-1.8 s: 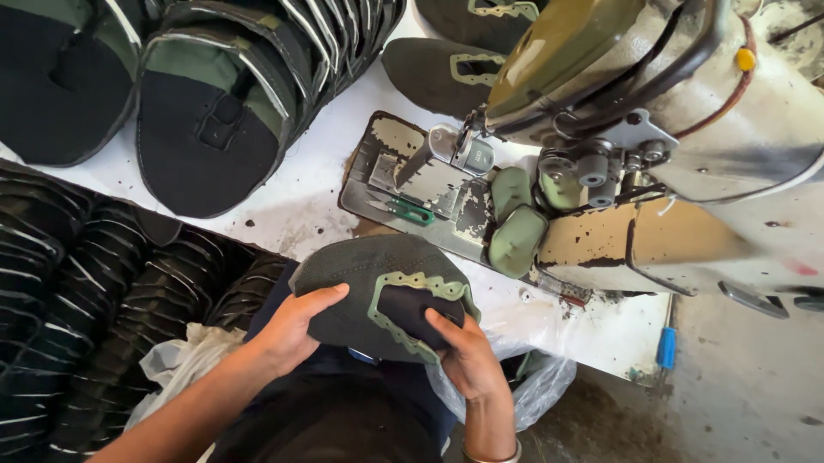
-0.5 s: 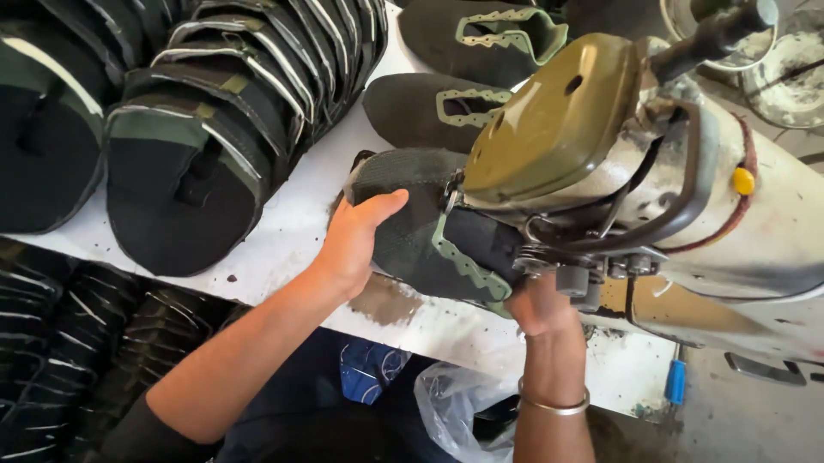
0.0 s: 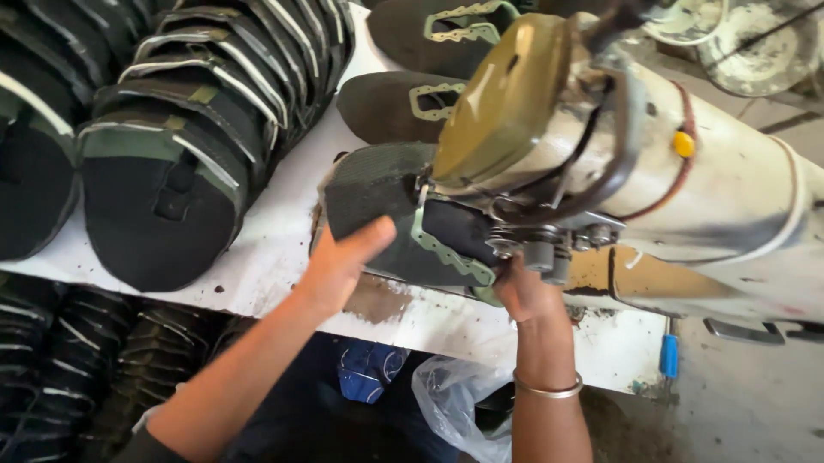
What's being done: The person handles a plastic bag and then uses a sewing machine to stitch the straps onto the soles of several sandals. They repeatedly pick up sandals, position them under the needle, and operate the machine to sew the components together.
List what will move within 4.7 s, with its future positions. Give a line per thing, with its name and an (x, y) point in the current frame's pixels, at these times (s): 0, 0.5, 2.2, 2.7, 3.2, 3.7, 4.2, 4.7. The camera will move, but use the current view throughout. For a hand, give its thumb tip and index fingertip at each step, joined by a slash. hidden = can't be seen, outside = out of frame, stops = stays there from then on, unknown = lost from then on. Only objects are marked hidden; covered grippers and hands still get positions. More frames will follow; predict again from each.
black and green shoe upper: (402, 219) (408, 213) (418, 191) (403, 111) (397, 111) (406, 104) stops
black and green shoe upper: (161, 206) (161, 206) (161, 206) (161, 206) (161, 206) (141, 189) (79, 272) (333, 346)
black and green shoe tongue: (496, 277) (496, 277) (496, 277) (496, 277) (496, 277) (519, 253) (482, 343) (448, 365)
left hand: (388, 225)/(396, 198) (402, 233)/(401, 214) (399, 183)/(402, 172) (415, 132)/(427, 140) (393, 121)/(381, 98) (241, 258)/(169, 226) (88, 332)/(68, 309) (273, 328)/(287, 311)
right hand: (518, 222)/(500, 216) (687, 321)/(710, 336) unknown

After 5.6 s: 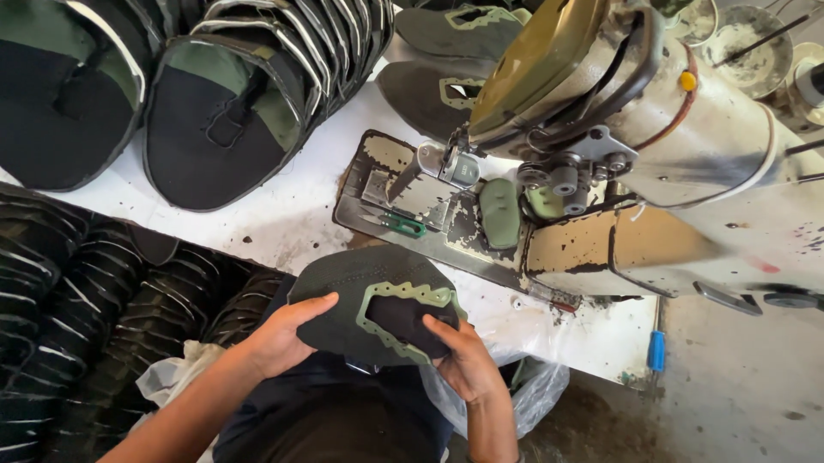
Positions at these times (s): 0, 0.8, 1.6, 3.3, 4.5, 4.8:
black and green shoe upper: (367, 306) (380, 292) (430, 149) (431, 153) (434, 138) (426, 97)
black and green shoe tongue: (409, 322) (419, 313) (472, 177) (463, 158) hidden hidden
sewing machine reverse lever: (727, 298) (727, 298) (727, 298) (704, 286) (719, 280) (719, 280)
left hand: (331, 296)/(360, 294) (346, 279)/(367, 277) (403, 139)/(415, 135) (426, 175)/(419, 158) (428, 139)/(439, 146) (419, 112)/(418, 107)
right hand: (430, 319)/(418, 306) (457, 296)/(430, 289) (533, 170)/(493, 166) (651, 269)/(685, 282) unknown

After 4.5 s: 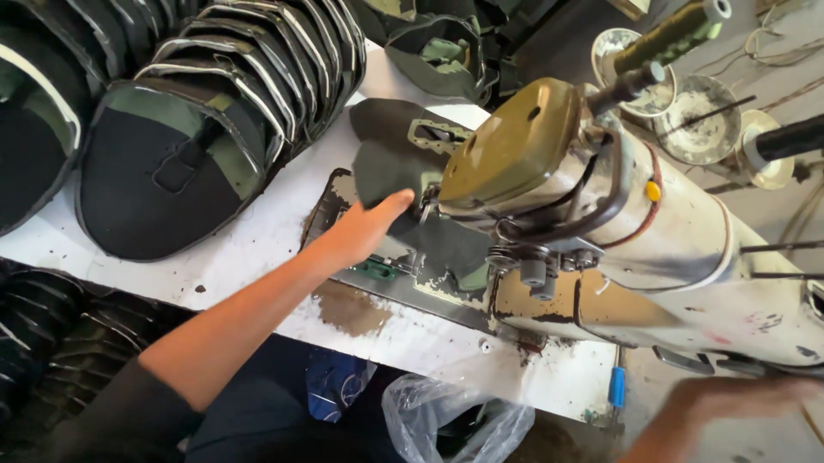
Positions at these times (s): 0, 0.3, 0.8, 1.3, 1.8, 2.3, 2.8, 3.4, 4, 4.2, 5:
black and green shoe upper: (415, 199) (406, 148) (397, 140) stops
black and green shoe upper: (170, 171) (170, 171) (170, 171) (156, 160) (169, 207) (312, 326) (319, 339) (330, 344) (335, 346) (354, 323) (390, 225)
black and green shoe tongue: (469, 254) (469, 254) (469, 254) (477, 268) (460, 345) (422, 356) (381, 361) (376, 358) (378, 366) (401, 350) (438, 234)
left hand: (407, 190)/(417, 193) (396, 156)/(395, 148) (369, 194)/(345, 177) (159, 243)/(97, 190) (119, 289)/(120, 275) (244, 313)/(248, 290) (270, 333)/(299, 317) (292, 340)/(320, 333) (299, 334)/(315, 319) (318, 314)/(335, 297) (364, 195)/(370, 176)

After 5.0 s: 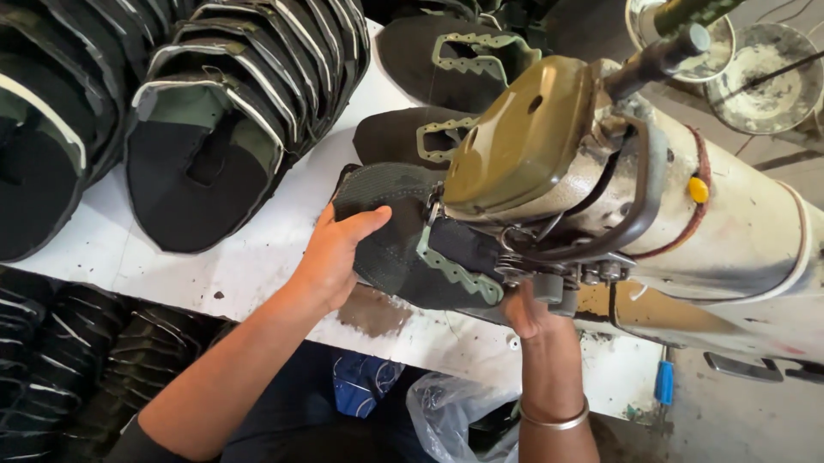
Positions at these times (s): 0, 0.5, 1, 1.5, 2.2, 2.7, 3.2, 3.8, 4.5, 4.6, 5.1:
black and green shoe upper: (415, 238) (406, 241) (405, 245) (410, 248) (410, 237) (420, 230) (400, 137) (396, 126) stops
black and green shoe upper: (32, 167) (32, 167) (32, 167) (32, 167) (32, 167) (32, 167) (32, 167) (32, 167) (32, 167) (32, 167) outside
black and green shoe tongue: (466, 247) (462, 243) (459, 245) (463, 240) (462, 227) hidden hidden hidden hidden hidden hidden
black and green shoe tongue: hidden hidden hidden hidden hidden hidden hidden hidden (501, 249) (499, 255) (522, 324)
sewing machine reverse lever: (744, 368) (744, 368) (690, 374) (732, 372) (708, 364) (751, 369) stops
left hand: (383, 211)/(390, 188) (407, 255)/(409, 237) (405, 257)/(406, 232) (412, 247)/(405, 219) (411, 237)/(407, 209) (414, 209)/(421, 193) (409, 147)/(417, 161) (425, 139)/(379, 114) (162, 253)/(104, 232) (68, 231)/outside outside
right hand: (540, 226)/(506, 209) (555, 290)/(562, 270) (630, 351)/(655, 365) (681, 343)/(715, 360) (689, 360)/(720, 371) outside unknown

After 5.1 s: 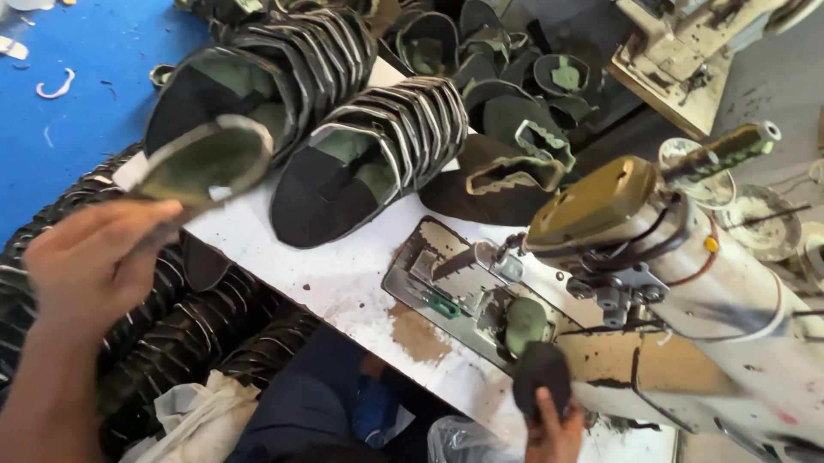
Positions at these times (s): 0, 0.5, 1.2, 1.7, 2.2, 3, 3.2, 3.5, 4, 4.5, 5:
black and green shoe upper: (200, 167) (387, 359) (393, 365) (395, 366) (402, 367) (396, 375) (399, 374) (409, 373) (461, 309) (464, 280) (460, 275)
black and green shoe tongue: (541, 381) (493, 409) (446, 403) (444, 400) (442, 398) (432, 400) (432, 398) (438, 401) (491, 337) (500, 299) (503, 282)
left hand: (161, 225)/(168, 208) (340, 331)/(349, 319) (372, 346)/(388, 340) (374, 349)/(393, 343) (381, 347)/(399, 339) (378, 364)/(392, 355) (379, 362)/(393, 352) (388, 359)/(399, 348) (450, 289)/(457, 274) (466, 253)/(465, 233) (460, 283)/(459, 270)
right hand: (545, 392)/(561, 382) (508, 421)/(509, 401) (462, 413)/(450, 393) (459, 406)/(455, 379) (463, 398)/(456, 375) (449, 392)/(436, 375) (451, 393)/(438, 378) (471, 391)/(453, 379) (533, 334)/(522, 326) (552, 291)/(532, 281) (570, 349)/(579, 344)

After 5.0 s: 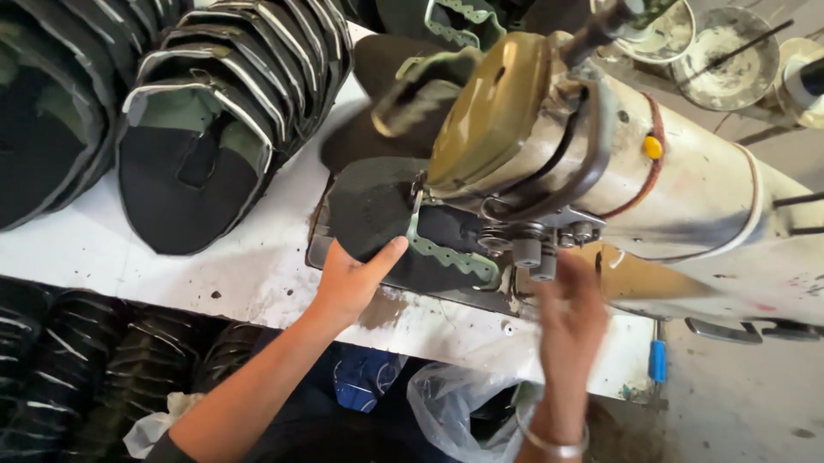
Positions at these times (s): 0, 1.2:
black and green shoe upper: (406, 225) (421, 218)
left hand: (399, 245)/(396, 228) (409, 216)/(402, 185)
right hand: (544, 280)/(554, 271) (667, 316)/(703, 328)

